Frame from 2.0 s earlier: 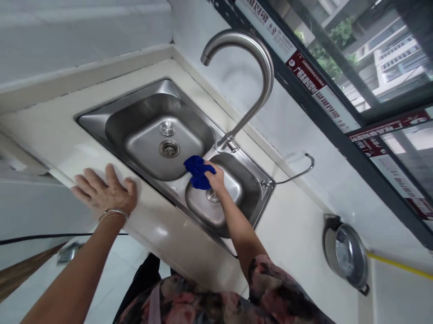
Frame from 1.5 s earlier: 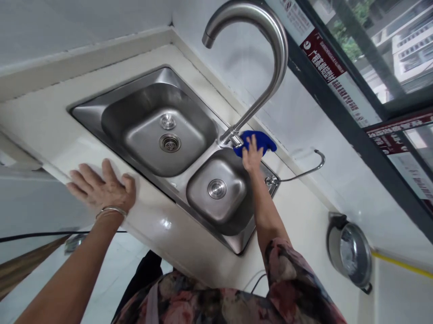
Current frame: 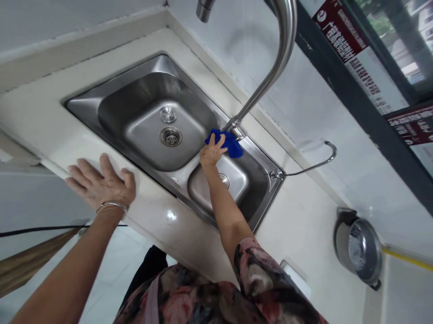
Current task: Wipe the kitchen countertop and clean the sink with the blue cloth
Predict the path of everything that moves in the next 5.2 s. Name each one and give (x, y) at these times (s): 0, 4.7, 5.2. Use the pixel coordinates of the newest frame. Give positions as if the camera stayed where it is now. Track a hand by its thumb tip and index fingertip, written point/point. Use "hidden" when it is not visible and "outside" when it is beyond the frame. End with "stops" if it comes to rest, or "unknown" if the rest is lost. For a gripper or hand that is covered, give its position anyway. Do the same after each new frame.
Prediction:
blue cloth: (225, 143) (240, 116) (263, 143)
right hand: (208, 147)/(212, 135) (230, 123)/(230, 113) (256, 151)/(258, 141)

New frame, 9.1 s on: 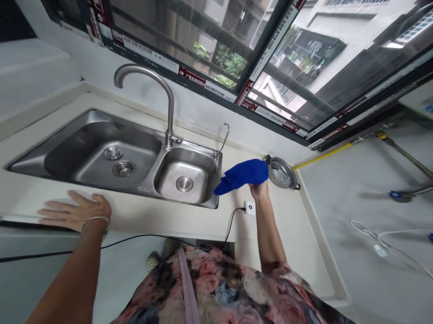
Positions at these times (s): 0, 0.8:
blue cloth: (244, 176) (225, 173)
right hand: (254, 168)/(250, 174) (219, 179)/(222, 174)

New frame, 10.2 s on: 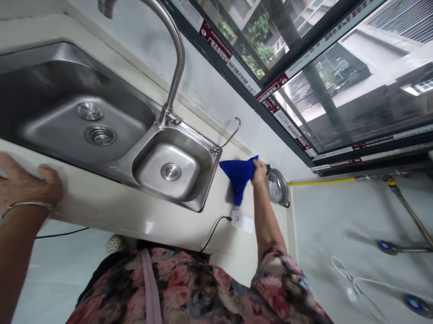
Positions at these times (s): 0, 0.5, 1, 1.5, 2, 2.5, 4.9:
blue cloth: (239, 176) (234, 172) (229, 155) (218, 180) (215, 180) (219, 168) (227, 158)
right hand: (255, 159)/(250, 162) (229, 167)/(231, 164) (221, 154)/(225, 149) (205, 186)/(205, 178) (213, 178)/(216, 169) (216, 164)/(222, 156) (213, 160)/(215, 155)

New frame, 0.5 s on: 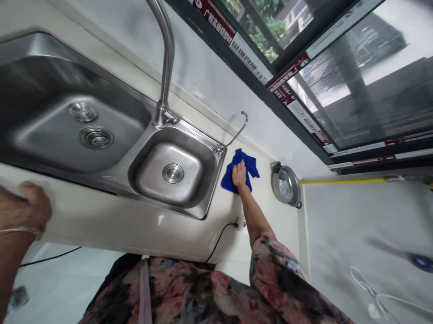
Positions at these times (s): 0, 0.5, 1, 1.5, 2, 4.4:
blue cloth: (240, 171) (235, 153) (223, 181) (219, 182) (223, 167) (232, 156)
right hand: (234, 166)/(237, 162) (226, 152)/(231, 145) (209, 188)/(209, 179) (217, 180)/(221, 169) (220, 163)/(226, 154) (217, 159)/(219, 153)

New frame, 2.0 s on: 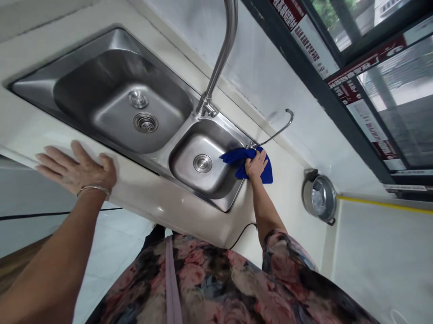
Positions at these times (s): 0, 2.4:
blue cloth: (252, 164) (263, 154)

